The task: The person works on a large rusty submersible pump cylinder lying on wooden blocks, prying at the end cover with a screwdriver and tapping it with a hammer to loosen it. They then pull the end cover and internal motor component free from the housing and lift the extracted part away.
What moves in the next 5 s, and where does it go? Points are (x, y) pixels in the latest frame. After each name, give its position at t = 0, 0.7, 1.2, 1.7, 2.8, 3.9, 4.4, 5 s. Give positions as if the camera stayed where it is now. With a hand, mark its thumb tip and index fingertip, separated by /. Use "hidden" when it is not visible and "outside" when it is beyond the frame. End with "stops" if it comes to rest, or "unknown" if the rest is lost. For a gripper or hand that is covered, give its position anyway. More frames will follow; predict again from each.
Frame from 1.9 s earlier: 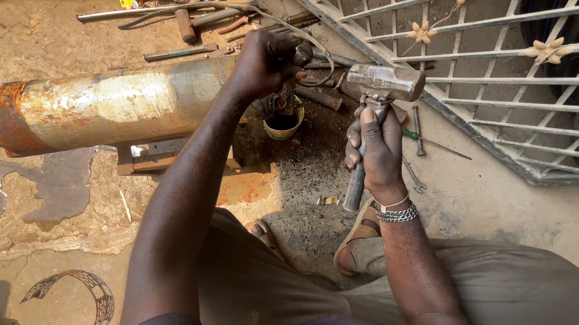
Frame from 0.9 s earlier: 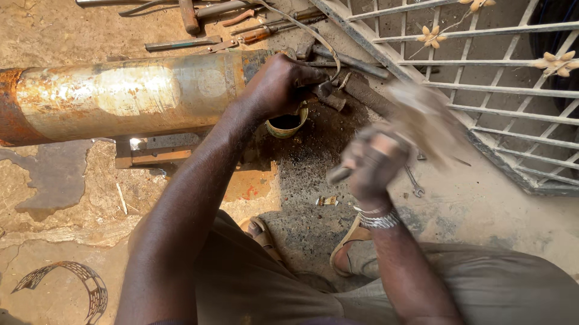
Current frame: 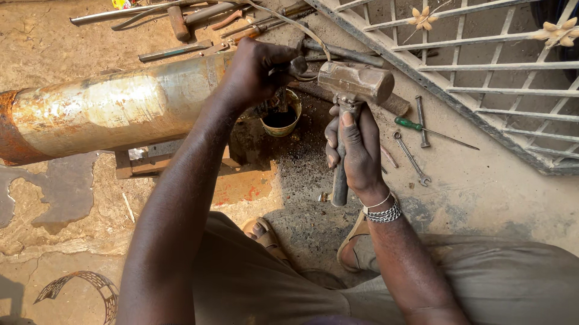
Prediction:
short sledge hammer with steel handle: (351, 102) (333, 102) (357, 102) (334, 105) (365, 96) (341, 97) (361, 99) (340, 104)
short steel chisel: (298, 66) (305, 80) (287, 53) (299, 71) (286, 49) (304, 82) (286, 54) (302, 83)
left hand: (296, 79)/(300, 63) (304, 84)/(312, 75) (292, 70)/(275, 64) (295, 81)/(301, 65) (292, 68)/(290, 54) (299, 88)/(307, 72) (290, 69)/(292, 50) (298, 91)/(305, 76)
right hand: (350, 116)/(334, 116) (328, 112)/(330, 115) (351, 115)/(340, 120) (330, 124)/(323, 118) (361, 110)/(346, 116) (338, 113)/(334, 119) (357, 113)/(344, 119) (348, 127)/(336, 124)

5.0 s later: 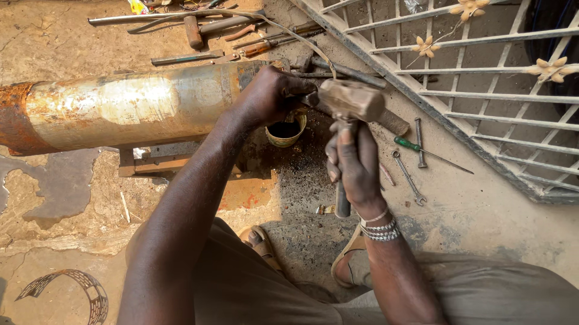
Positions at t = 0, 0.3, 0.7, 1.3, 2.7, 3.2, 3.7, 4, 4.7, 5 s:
short sledge hammer with steel handle: (347, 119) (491, 229) (374, 117) (350, 138) (372, 151) stops
short steel chisel: (309, 97) (313, 101) (305, 95) (328, 143) hidden hidden hidden hidden hidden hidden
silver combination wrench: (409, 178) (409, 178) (409, 178) (409, 178) (404, 161) (430, 125) (290, 35) (281, 48) (290, 62) (289, 67)
left hand: (305, 105)/(313, 90) (308, 105)/(315, 96) (302, 99)/(311, 85) (337, 145)/(330, 138) (236, 46)/(236, 66) (240, 42)/(238, 58) (245, 42)/(243, 55) (248, 39)/(244, 52) (255, 46)/(250, 50) (256, 44)/(252, 43)
right hand: (353, 142)/(341, 138) outside/(468, 212) (369, 129)/(355, 136) (343, 139)/(336, 138) (401, 162)/(404, 162) (462, 86)/(460, 82) outside/(322, 2) (329, 6)/(317, 16) (334, 25)/(327, 53) (336, 34)/(333, 63)

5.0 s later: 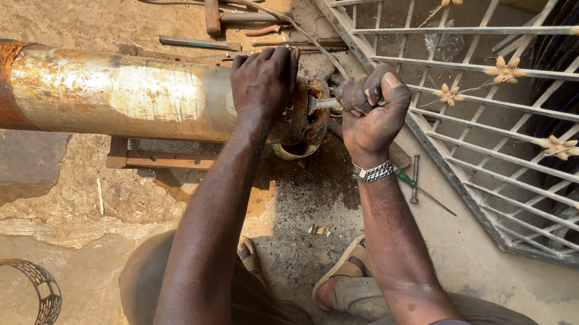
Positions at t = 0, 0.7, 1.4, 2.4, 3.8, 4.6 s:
silver combination wrench: (344, 101) (314, 152) (315, 149) (365, 151) (345, 72) (341, 160)
left hand: (291, 55)/(285, 51) (284, 56)/(275, 70) (282, 62)/(276, 69) (284, 55)/(276, 64) (290, 52)/(280, 68) (293, 53)/(285, 61)
right hand: (394, 76)/(379, 101) (300, 206)/(316, 205) (286, 188)/(313, 181) (425, 149)/(398, 161) (397, 46)/(358, 71) (328, 191)/(345, 188)

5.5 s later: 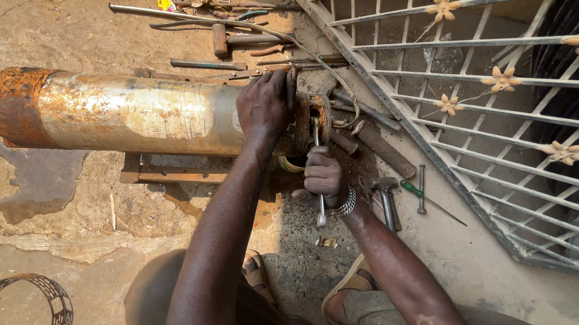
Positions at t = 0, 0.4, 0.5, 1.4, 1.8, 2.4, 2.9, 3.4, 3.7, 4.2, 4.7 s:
silver combination wrench: (319, 172) (358, 74) (350, 75) (328, 167) (371, 80) (354, 165) (341, 115) (347, 66) (318, 169) (338, 75) (359, 76)
right hand: (295, 191)/(315, 190) (374, 43)/(360, 76) (355, 53)/(346, 84) (315, 170)/(327, 179) (392, 52)/(372, 81) (359, 170)/(348, 175) (331, 100)/(325, 123) (357, 40)/(347, 67) (291, 186)/(316, 180) (331, 59)/(329, 89) (367, 56)/(356, 87)

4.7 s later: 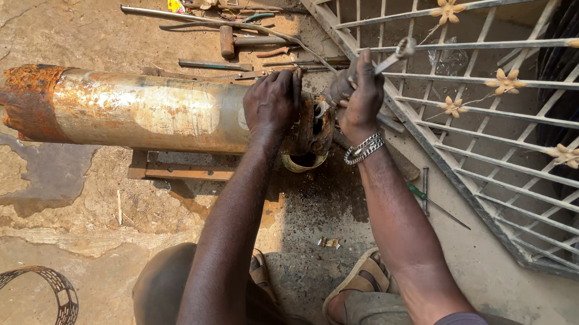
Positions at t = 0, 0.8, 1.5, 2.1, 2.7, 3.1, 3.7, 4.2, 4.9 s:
silver combination wrench: (364, 77) (358, 69) (355, 72) (356, 69) (359, 74) (320, 223) (415, 220) (411, 182) (411, 182)
left hand: (297, 70)/(293, 74) (299, 73)/(290, 81) (296, 72)/(290, 82) (297, 72)/(290, 82) (297, 72)/(292, 79) (305, 81)/(293, 81) (324, 116)/(316, 111) (301, 120)/(285, 113) (283, 137)/(286, 120)
right hand: (372, 57)/(360, 88) (365, 50)/(356, 78) (359, 57)/(351, 86) (362, 47)/(355, 75) (366, 50)/(360, 77) (299, 231)/(317, 227) (384, 200)/(392, 199) (387, 188)/(413, 182) (285, 135)/(285, 118)

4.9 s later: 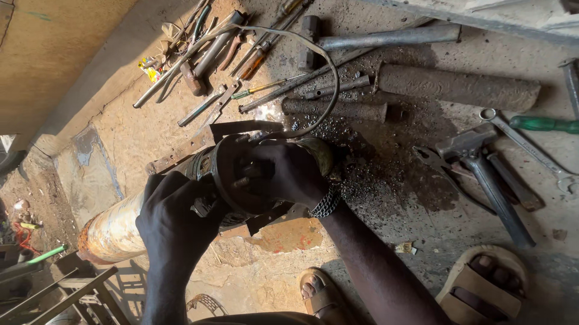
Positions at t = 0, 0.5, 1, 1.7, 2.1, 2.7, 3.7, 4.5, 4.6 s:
short sledge hammer with steel handle: (479, 167) (479, 167) (479, 167) (479, 167) (479, 167) (480, 172) (324, 198) (303, 201) (307, 218)
left hand: (229, 200)/(215, 187) (223, 210)/(210, 197) (220, 203)/(201, 195) (227, 217)/(214, 197) (232, 188)/(220, 176) (265, 146)/(251, 137) (278, 129)/(264, 124) (284, 146)/(259, 128) (284, 145)/(260, 131)
right hand: (243, 184)/(243, 156) (259, 179)/(258, 152) (289, 159)/(284, 148) (365, 119)/(362, 116) (455, 149)/(467, 137) (466, 154)/(486, 152) (343, 188)/(350, 183) (332, 203)/(337, 191) (336, 209)/(337, 199)

